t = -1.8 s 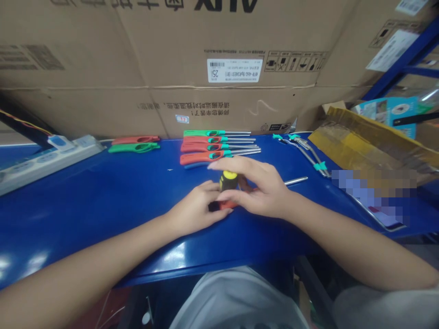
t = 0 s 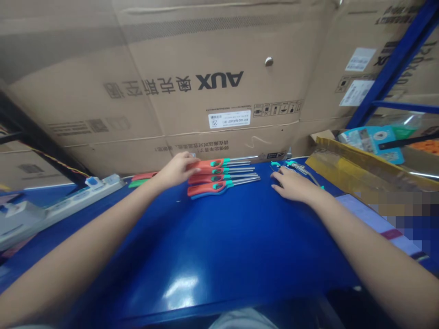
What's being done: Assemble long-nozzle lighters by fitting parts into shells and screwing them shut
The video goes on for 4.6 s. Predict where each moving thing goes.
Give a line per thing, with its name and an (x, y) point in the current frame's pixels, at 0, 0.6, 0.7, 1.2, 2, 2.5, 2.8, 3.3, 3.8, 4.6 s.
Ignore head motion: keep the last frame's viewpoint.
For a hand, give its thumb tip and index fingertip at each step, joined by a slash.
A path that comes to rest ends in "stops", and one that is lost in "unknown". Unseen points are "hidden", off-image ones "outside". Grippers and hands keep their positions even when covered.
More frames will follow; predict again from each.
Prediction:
green lighter shell half: (138, 184) (138, 184) (138, 184) (138, 184) (160, 178) (154, 176) (209, 218) (234, 217) (231, 212) (238, 222)
green lighter shell half: (138, 186) (138, 186) (138, 186) (138, 186) (160, 181) (154, 178) (209, 220) (235, 223) (232, 217) (237, 195)
left hand: (200, 168)/(201, 166) (203, 165)/(205, 161) (203, 165)/(205, 162) (199, 163)/(200, 161) (158, 183)/(155, 185) (153, 178)/(148, 182) (200, 223)/(196, 227) (233, 229)/(236, 216) (229, 222)/(229, 206) (221, 218)/(231, 210)
right hand: (274, 184)/(272, 179) (273, 185)/(272, 179) (273, 185)/(272, 179) (273, 186)/(272, 179) (261, 183)/(258, 185) (255, 190)/(252, 192) (247, 210)/(241, 206) (246, 228)/(249, 225) (252, 221)/(256, 215) (254, 186)/(261, 190)

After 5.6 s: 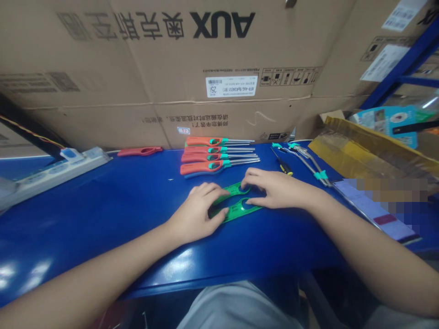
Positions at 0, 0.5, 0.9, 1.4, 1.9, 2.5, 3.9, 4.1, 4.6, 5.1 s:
green lighter shell half: (230, 190) (227, 192) (226, 192) (225, 190) (225, 191) (231, 190) (214, 188) stops
green lighter shell half: (235, 211) (230, 208) (229, 208) (228, 208) (228, 208) (235, 206) (216, 204) stops
metal nozzle with teal collar and wires: (309, 165) (309, 165) (309, 165) (309, 165) (309, 165) (300, 155) (238, 192) (240, 196) (231, 205) (231, 208)
left hand: (225, 208)/(230, 197) (216, 208)/(220, 199) (210, 208)/(219, 199) (213, 207)/(219, 198) (212, 206)/(218, 197) (228, 215)/(232, 204) (212, 209)/(207, 200) (214, 205)/(205, 197) (223, 213)/(227, 206) (225, 217)/(228, 210)
right hand: (248, 201)/(246, 192) (245, 201)/(242, 199) (242, 201)/(242, 200) (242, 199)/(240, 199) (242, 197)/(239, 195) (295, 160)/(300, 157) (237, 195)/(241, 197) (237, 198)/(242, 200) (235, 210)/(228, 208) (234, 213)/(231, 208)

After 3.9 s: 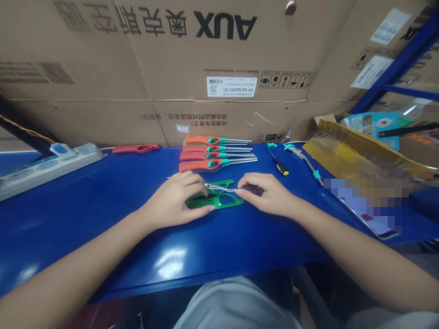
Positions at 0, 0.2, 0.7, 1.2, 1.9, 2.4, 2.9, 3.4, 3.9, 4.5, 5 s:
metal nozzle with teal collar and wires: (238, 190) (239, 194) (231, 201) (231, 205) (241, 189) (243, 193) (246, 196) (246, 196) (243, 199) stops
left hand: (212, 207)/(207, 198) (215, 203)/(206, 194) (223, 210)/(228, 203) (225, 214)/(229, 207) (214, 189)/(211, 207) (215, 188)/(219, 194) (216, 201)/(221, 199) (216, 202)/(220, 201) stops
right hand: (237, 193)/(240, 195) (237, 196)/(241, 198) (235, 207)/(228, 205) (234, 210)/(231, 205) (239, 189)/(247, 197) (240, 194)/(253, 198) (240, 200)/(249, 200) (240, 202)/(247, 200) (244, 199)/(244, 203) (246, 200)/(249, 204) (240, 204)/(237, 201)

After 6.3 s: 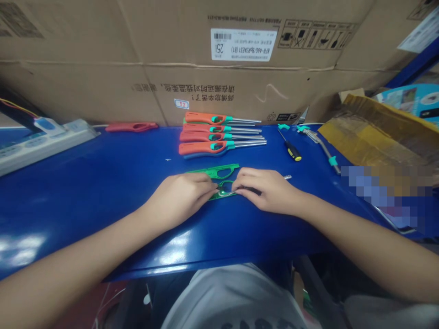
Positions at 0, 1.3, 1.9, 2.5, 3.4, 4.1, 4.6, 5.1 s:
left hand: (215, 191)/(215, 193) (218, 202)/(229, 186) (217, 203)/(234, 195) (216, 203)/(234, 199) (212, 206)/(239, 195) (212, 209)/(238, 195) (216, 203)/(233, 198) (215, 203)/(232, 198)
right hand: (238, 191)/(233, 193) (239, 188)/(239, 191) (246, 194)/(241, 196) (247, 197)/(242, 196) (248, 194)/(244, 196) stops

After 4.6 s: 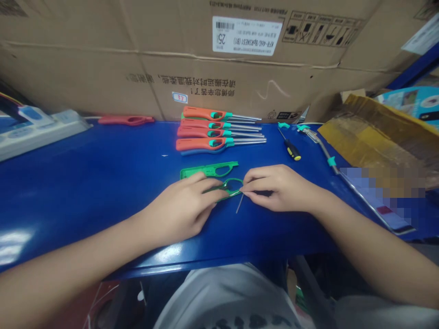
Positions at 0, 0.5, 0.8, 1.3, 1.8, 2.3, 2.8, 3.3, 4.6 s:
metal nozzle with teal collar and wires: (245, 191) (246, 190) (245, 191) (247, 188) (266, 183) stops
short silver metal tubes: hidden hidden hidden (313, 136) (313, 136) (307, 135) (307, 136) (300, 139) (280, 142)
left hand: (214, 201)/(231, 197) (213, 201)/(230, 197) (214, 202)/(230, 198) (212, 200)/(229, 197) (206, 195)/(226, 193) stops
right hand: (249, 193)/(243, 197) (249, 194)/(243, 198) (248, 194)/(243, 198) (250, 187)/(245, 192) (304, 139)/(305, 130) (303, 140)/(300, 136) (302, 145)/(301, 134) (302, 151)/(299, 144) (298, 126)/(296, 123)

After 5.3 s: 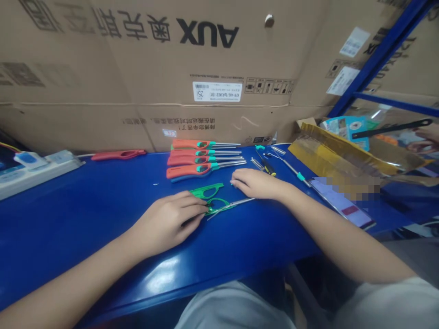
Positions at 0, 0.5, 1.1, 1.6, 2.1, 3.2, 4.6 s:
green lighter shell half: (211, 208) (211, 209) (206, 212) (203, 213) stops
metal nozzle with teal collar and wires: (244, 201) (244, 201) (244, 201) (244, 201) (244, 201) (244, 201) (227, 211)
small teal plastic trigger: (256, 162) (239, 183) (237, 186) (231, 190) (223, 201) (213, 212) (212, 213)
left hand: (203, 217)/(211, 213) (206, 215)/(215, 212) (208, 215)/(214, 211) (210, 218)/(211, 207) (213, 221)/(212, 209) (210, 221)/(211, 213) (212, 216)/(213, 210)
right hand: (232, 183)/(236, 188) (240, 190)/(237, 183) (241, 191)/(245, 189) (237, 191)/(238, 192) (235, 201)/(231, 204) (225, 211)/(226, 217) (223, 218)/(213, 206)

